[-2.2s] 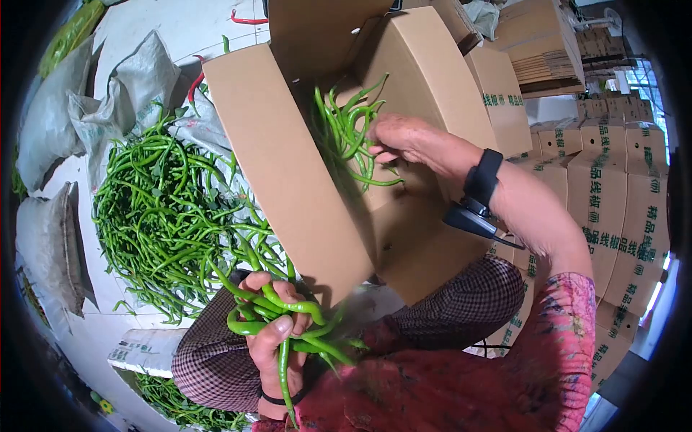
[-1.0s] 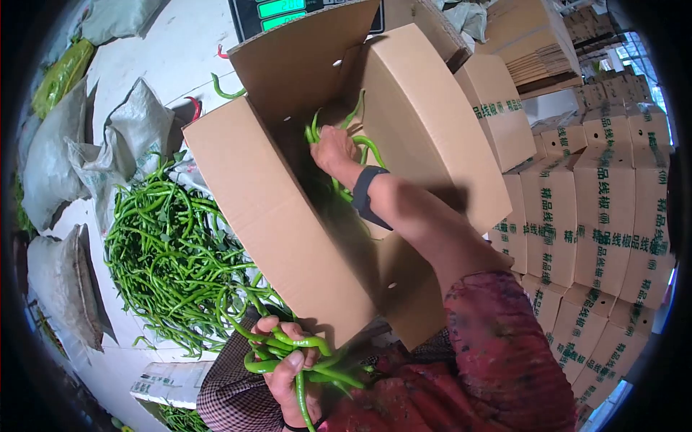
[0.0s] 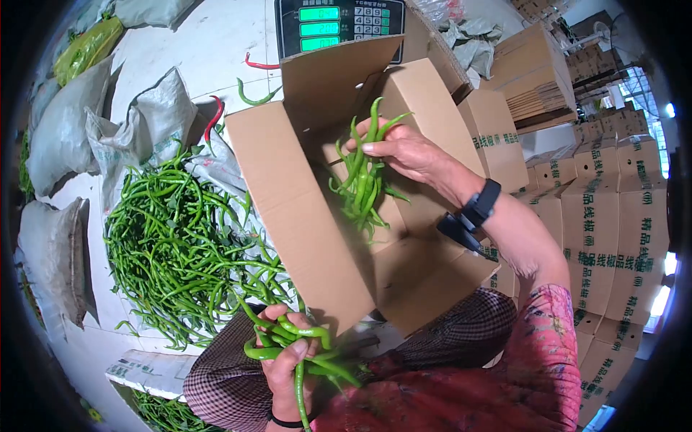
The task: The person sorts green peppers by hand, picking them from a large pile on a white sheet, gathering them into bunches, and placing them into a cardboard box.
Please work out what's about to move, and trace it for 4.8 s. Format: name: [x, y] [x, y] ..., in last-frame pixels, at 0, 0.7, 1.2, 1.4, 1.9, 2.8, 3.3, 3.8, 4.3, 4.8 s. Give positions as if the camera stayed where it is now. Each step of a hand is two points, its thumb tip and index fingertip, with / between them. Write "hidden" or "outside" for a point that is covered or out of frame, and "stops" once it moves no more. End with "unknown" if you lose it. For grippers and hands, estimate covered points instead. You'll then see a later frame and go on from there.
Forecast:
small bunch of green peppers: [363, 173] [370, 197] [365, 210] stops
bunch of green peppers: [294, 348] [305, 346] [303, 347] [293, 362] [291, 400] [276, 409] [278, 412] [291, 398] [294, 378] [316, 364]
curved green pepper: [306, 332] [316, 330] [308, 329] [295, 344] [306, 380] [407, 322] hidden hidden hidden hidden
left hand: [302, 345]/[278, 309] [310, 340]/[285, 305] [299, 343]/[275, 305] [285, 361]/[259, 314] [286, 407]/[265, 344] [262, 410]/[241, 355] [260, 407]/[241, 359] [273, 391]/[246, 342] [302, 386]/[266, 331] [304, 369]/[267, 324]
right hand: [366, 149]/[356, 134] [352, 172]/[343, 163] [383, 199]/[378, 195] [397, 193]/[386, 186] [330, 406]/[333, 382] [413, 337]/[375, 308] [387, 352]/[375, 307] [320, 418]/[309, 398] [327, 393]/[314, 373] [349, 370]/[340, 352]

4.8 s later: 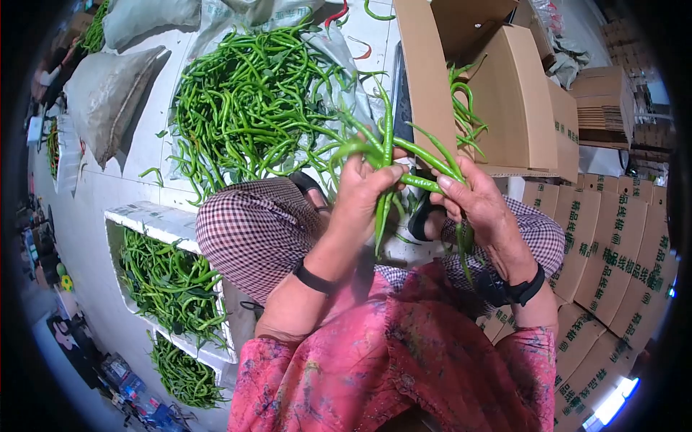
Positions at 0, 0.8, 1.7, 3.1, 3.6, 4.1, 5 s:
bunch of green peppers: [402, 173] [401, 182] [480, 204] [456, 168] [522, 141] [546, 109] [506, 93]
left hand: [395, 165]/[365, 128] [399, 165]/[380, 132] [371, 154]/[370, 126] [396, 203]/[390, 152] [253, 232]/[265, 178] [202, 157]/[207, 137] [270, 158]/[275, 151]
right hand: [440, 178]/[429, 170] [432, 202]/[415, 193] [496, 198]/[466, 174] [456, 155]/[438, 139] [531, 138]/[499, 89] [554, 110]/[535, 67] [502, 75]/[497, 63]

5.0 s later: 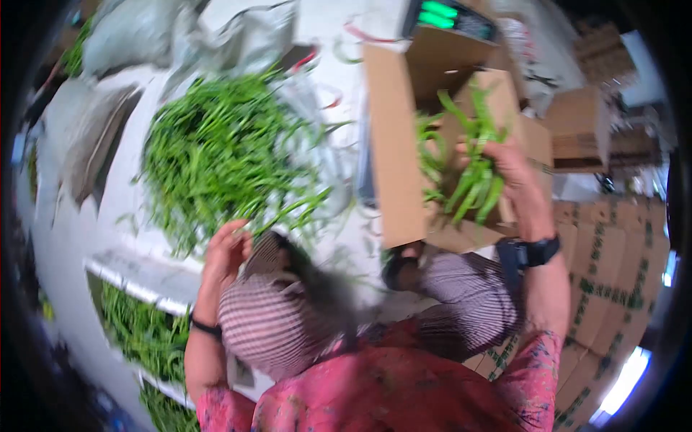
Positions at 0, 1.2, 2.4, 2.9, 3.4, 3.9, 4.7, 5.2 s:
large bunch of long green peppers: hidden hidden [232, 194] [250, 190] [243, 166] [253, 168] [110, 194] [74, 295]
long green pepper: hidden hidden hidden hidden hidden [273, 149] [324, 149] [391, 185]
left hand: [239, 231]/[243, 222] [199, 225]/[191, 219] [234, 193]/[228, 188] [258, 188]/[249, 184] [244, 167]/[240, 160] [260, 168]/[261, 157] [91, 198]/[103, 160] [45, 303]/[46, 219]
right hand: [475, 143]/[470, 125] [268, 193]/[268, 188] [264, 182]/[265, 165] [265, 177]/[272, 162] [273, 162]/[268, 157] [266, 160]/[264, 162] [300, 134]/[305, 116] [349, 187]/[355, 131]

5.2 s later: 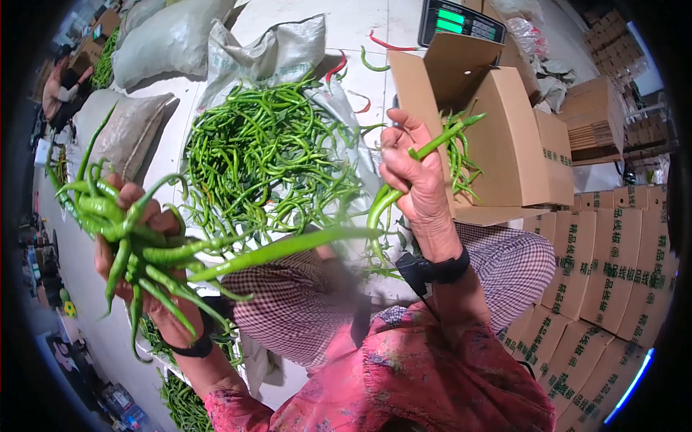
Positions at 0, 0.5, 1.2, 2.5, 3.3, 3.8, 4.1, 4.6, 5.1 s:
large bunch of long green peppers: [132, 240] [165, 280] [207, 280] [285, 238] [329, 233] [350, 219] [359, 216] [310, 229] [314, 228]
long green pepper: [422, 153] [465, 186] [470, 238] [555, 153] hidden hidden hidden hidden hidden
bunch of curled green peppers: hidden hidden hidden hidden hidden [395, 200] [401, 202] [435, 164] [475, 153]
left hand: [96, 241]/[113, 171] [121, 288]/[135, 200] [154, 284]/[177, 206] [245, 223]/[275, 181] [348, 238]/[349, 194] [378, 236]/[370, 204] [384, 238]/[382, 211] [323, 218]/[324, 201] [328, 220]/[331, 194]
right hand: [390, 154]/[391, 114] [447, 184]/[432, 157] [460, 245]/[449, 223] [555, 127]/[531, 113] [373, 237]/[366, 212] [387, 198]/[376, 186] [384, 201]/[374, 185] [448, 150]/[435, 140] [488, 153]/[475, 122]

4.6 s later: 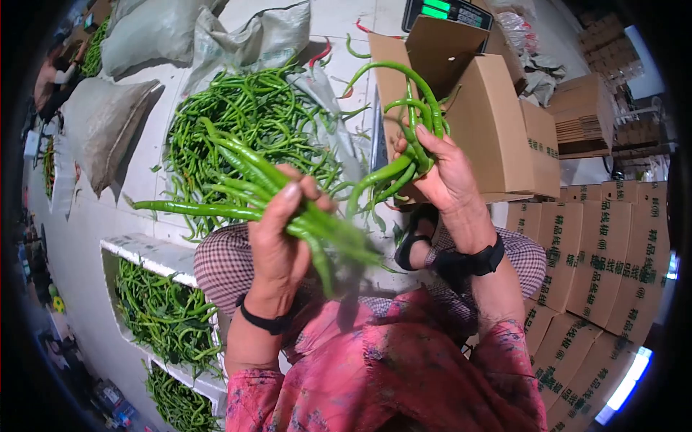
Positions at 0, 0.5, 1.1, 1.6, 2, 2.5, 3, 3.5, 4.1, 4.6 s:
large bunch of long green peppers: [276, 200] [280, 199] [309, 196] [322, 198] [328, 193] [325, 182] [343, 195] [350, 195] [368, 198] [373, 197]
bunch of curled green peppers: [411, 140] [452, 129] [479, 122] [492, 124] [531, 95] [442, 125] hidden hidden hidden hidden
left hand: [289, 188]/[292, 172] [293, 190]/[299, 165] [330, 191]/[331, 171] [342, 193]/[343, 172] [351, 190]/[350, 172] [357, 188]/[359, 168] [355, 183]/[367, 164] [347, 181]/[350, 171] [375, 206]/[364, 199] [362, 189]/[366, 173]
right hand: [424, 126]/[411, 116] [466, 128]/[452, 98] [501, 110]/[486, 86] [516, 108]/[503, 91] [567, 76]/[550, 59] [473, 100]/[464, 96] [371, 193]/[349, 184] [390, 206]/[367, 194] [405, 187]/[377, 184] [400, 188]/[388, 173]

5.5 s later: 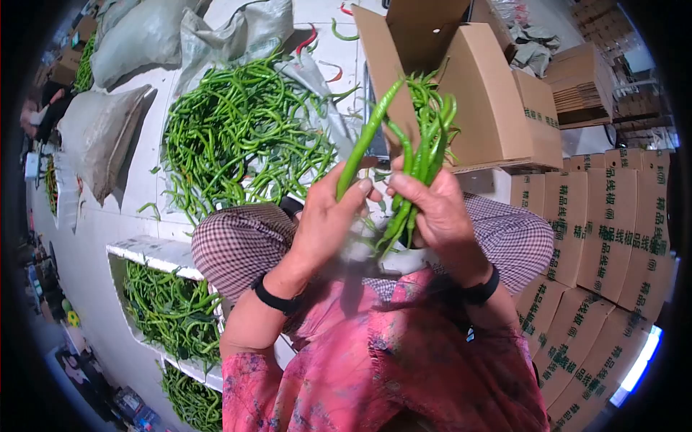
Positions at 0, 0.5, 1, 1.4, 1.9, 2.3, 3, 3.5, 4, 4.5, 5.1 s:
large bunch of long green peppers: [409, 178] [411, 173] [435, 185] [463, 183] [503, 183] [481, 178] [515, 163] [424, 109] hidden hidden hidden
left hand: [368, 186]/[372, 165] [390, 213]/[382, 175] [359, 204]/[359, 181] [368, 235]/[363, 203] [345, 259]/[355, 232] [404, 252]/[412, 233] [399, 232]/[400, 219] [222, 205]/[224, 197] [262, 208]/[260, 204] [261, 183]/[261, 172] [191, 148]/[182, 144]
right hand: [398, 179]/[396, 165] [400, 183]/[387, 177] [431, 189]/[416, 172] [477, 177]/[453, 139] [533, 149]/[506, 144] [507, 145]/[484, 148] [529, 144]/[513, 109] [467, 101]/[473, 82] [327, 199]/[330, 197] [322, 176]/[330, 185] [297, 149]/[302, 145]

